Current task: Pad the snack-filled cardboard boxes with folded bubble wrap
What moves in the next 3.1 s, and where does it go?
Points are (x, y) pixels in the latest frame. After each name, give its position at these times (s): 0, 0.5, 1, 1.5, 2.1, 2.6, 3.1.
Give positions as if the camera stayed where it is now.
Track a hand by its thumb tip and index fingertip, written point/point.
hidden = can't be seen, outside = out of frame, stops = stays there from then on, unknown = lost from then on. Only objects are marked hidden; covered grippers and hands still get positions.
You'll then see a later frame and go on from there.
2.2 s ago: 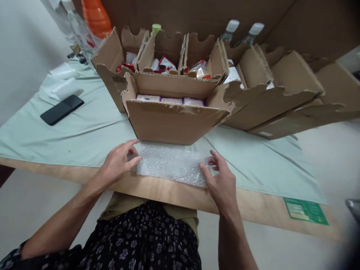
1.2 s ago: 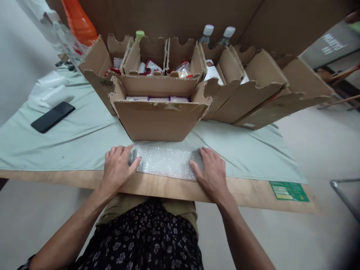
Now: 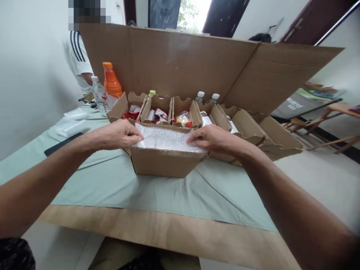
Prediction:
clear bubble wrap sheet: (166, 140) (170, 140) (170, 140) (194, 178) (165, 174) (89, 163) hidden
cardboard box of purple-and-white packs: (166, 156) (166, 156) (166, 156) (197, 181) (168, 183) (94, 176) hidden

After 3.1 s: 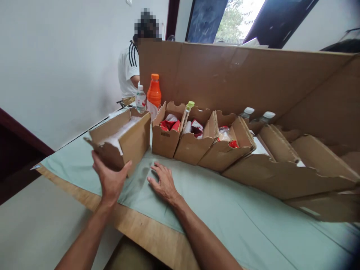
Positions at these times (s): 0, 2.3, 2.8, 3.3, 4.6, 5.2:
clear bubble wrap sheet: hidden hidden hidden hidden (215, 201) (195, 201)
right hand: (148, 179)/(149, 168) outside (327, 174)/(332, 172) unknown

